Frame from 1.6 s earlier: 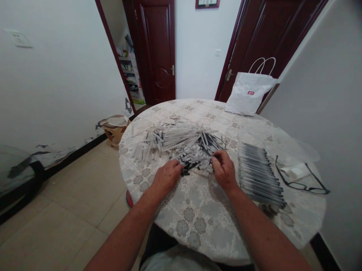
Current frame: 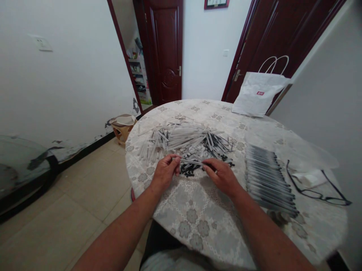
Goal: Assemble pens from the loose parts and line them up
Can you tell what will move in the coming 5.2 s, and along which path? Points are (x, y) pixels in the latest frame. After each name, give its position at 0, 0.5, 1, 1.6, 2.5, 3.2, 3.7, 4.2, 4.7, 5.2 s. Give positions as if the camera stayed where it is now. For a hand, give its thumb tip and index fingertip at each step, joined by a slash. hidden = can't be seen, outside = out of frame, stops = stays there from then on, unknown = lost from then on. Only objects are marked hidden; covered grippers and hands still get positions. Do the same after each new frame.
translucent gel pen: (191, 162) (191, 164) (189, 162) (248, 158) hidden hidden hidden hidden hidden hidden
translucent pen barrel: hidden hidden hidden hidden hidden hidden (187, 144) (188, 150) (177, 137) (182, 141)
black ink refill: hidden hidden hidden hidden hidden hidden (217, 155) (215, 150) (207, 155) (205, 155)
left hand: (180, 158)/(181, 159) (179, 156)/(183, 159) (183, 156)/(183, 157) (187, 166)/(186, 164) (182, 161)/(183, 159) (182, 147)/(183, 143) (192, 149)/(192, 147) (191, 143)/(191, 140) (182, 137)/(184, 138) (185, 138)/(187, 140)
right hand: (204, 167)/(201, 165) (201, 169)/(197, 168) (199, 166)/(198, 171) (256, 163)/(252, 164) (221, 166)/(224, 166) (219, 167)/(221, 167) (222, 164)/(221, 165) (219, 161)/(217, 158) (216, 164)/(214, 166) (214, 165)/(214, 166)

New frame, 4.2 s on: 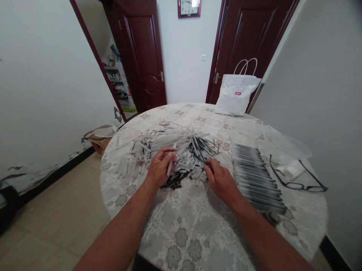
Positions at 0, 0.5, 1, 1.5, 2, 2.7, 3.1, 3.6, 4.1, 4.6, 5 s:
translucent pen barrel: (171, 162) (158, 149) (164, 151) (164, 151) (168, 152) (182, 154) (179, 155) (180, 155) (187, 160) stops
black ink refill: (201, 157) (193, 163) (192, 163) (192, 163) (193, 161) (202, 159) hidden hidden hidden hidden hidden
left hand: (173, 154)/(174, 150) (163, 148)/(166, 148) (166, 148)/(170, 150) (167, 149)/(171, 150) (174, 152)/(176, 153) (181, 153)/(185, 154) (179, 153)/(182, 153) (179, 153)/(182, 154) (190, 160)/(191, 158) (191, 161)/(192, 159) (193, 162)/(194, 160)
right hand: (206, 168)/(204, 165) (203, 172)/(202, 174) (202, 173)/(202, 174) (202, 173)/(202, 174) (207, 169)/(203, 167) (211, 164)/(209, 164) unknown

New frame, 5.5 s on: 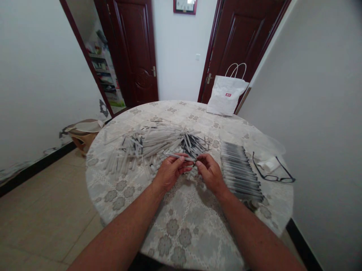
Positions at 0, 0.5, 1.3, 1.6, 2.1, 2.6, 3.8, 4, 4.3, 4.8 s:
translucent pen barrel: (182, 157) (182, 159) (183, 159) (183, 159) (183, 158) (214, 151) (192, 154) (193, 153) (190, 156) (182, 157)
left hand: (186, 158)/(187, 156) (187, 159)/(188, 158) (187, 159)/(188, 158) (187, 159)/(188, 158) (188, 160)/(188, 158) (190, 180)/(189, 177) (175, 152)/(174, 149) (175, 153)/(178, 148) (175, 155)/(175, 150) (171, 150)/(171, 148)
right hand: (198, 161)/(197, 161) (197, 163)/(196, 165) (198, 163)/(197, 166) (199, 162)/(198, 170) (198, 162)/(196, 169) (219, 152)/(219, 151) (208, 157)/(205, 155) (208, 157)/(205, 155) (205, 159)/(203, 157) (196, 165)/(194, 162)

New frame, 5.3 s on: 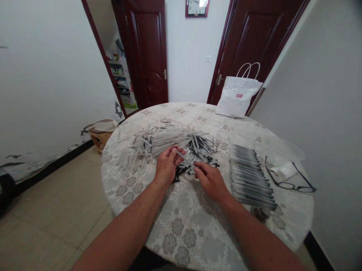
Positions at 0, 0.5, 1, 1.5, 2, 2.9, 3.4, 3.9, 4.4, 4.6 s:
translucent pen barrel: (186, 159) (189, 160) (244, 160) (242, 158) hidden hidden hidden hidden hidden hidden
translucent pen barrel: hidden hidden hidden hidden hidden hidden hidden (136, 175) (151, 169) (152, 170)
black ink refill: hidden hidden hidden hidden hidden hidden (204, 159) (195, 160) (189, 163) (187, 165)
left hand: (176, 149)/(177, 147) (185, 151)/(185, 150) (182, 151)/(183, 152) (175, 148)/(177, 150) (172, 147)/(175, 150) (144, 158)/(146, 155) (134, 165)/(131, 165) (141, 177)/(142, 176) (151, 171)/(151, 171) (152, 171)/(152, 172)
right hand: (195, 169)/(191, 165) (196, 169)/(194, 168) (251, 163)/(248, 163) (244, 163)/(241, 160) (223, 162)/(222, 161) (209, 164)/(211, 165) (211, 162)/(211, 163) (204, 164)/(204, 163) (204, 166)/(201, 165) (202, 167)/(200, 167)

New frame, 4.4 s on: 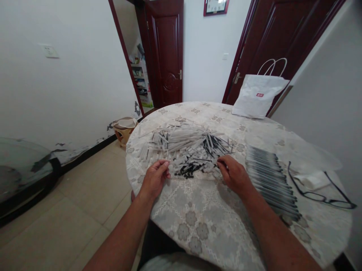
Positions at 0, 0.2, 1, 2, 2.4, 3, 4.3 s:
translucent pen barrel: (169, 162) (170, 163) (172, 165) (178, 176) (175, 172) (170, 171) (177, 173)
black ink refill: (204, 160) (202, 162) (201, 163) (191, 183) hidden hidden hidden
left hand: (169, 164)/(169, 164) (170, 164)/(169, 165) (172, 166)/(172, 166) (184, 178)/(186, 178) (182, 172)/(184, 173) (176, 170)/(179, 170) (184, 173)/(186, 171)
right hand: (219, 164)/(217, 164) (217, 165)/(215, 165) (218, 165)/(215, 166) (194, 187)/(196, 186) (213, 165)/(211, 163) (194, 178)/(193, 179) (194, 176)/(195, 174)

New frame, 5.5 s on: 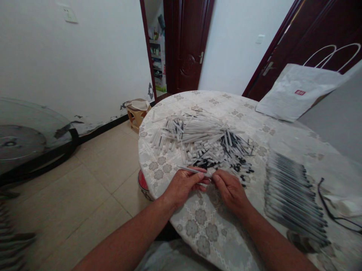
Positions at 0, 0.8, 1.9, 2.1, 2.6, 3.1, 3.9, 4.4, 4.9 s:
translucent pen barrel: (194, 172) (194, 173) (194, 173) (194, 172) (195, 175) (195, 171) (214, 160) (212, 158) (210, 161)
left hand: (205, 174)/(206, 172) (206, 176)/(208, 175) (206, 177)/(207, 176) (205, 176)/(207, 175) (207, 179)/(208, 176) (206, 177)/(206, 175) (189, 166)/(188, 162) (189, 168)/(191, 162) (188, 160)/(188, 160)
right hand: (214, 177)/(212, 183) (213, 182)/(211, 181) (214, 180)/(214, 189) (213, 180)/(212, 182) (214, 181)/(213, 186) (214, 179)/(213, 188) (224, 170)/(220, 174) (222, 169)/(217, 171) (221, 170)/(218, 172)

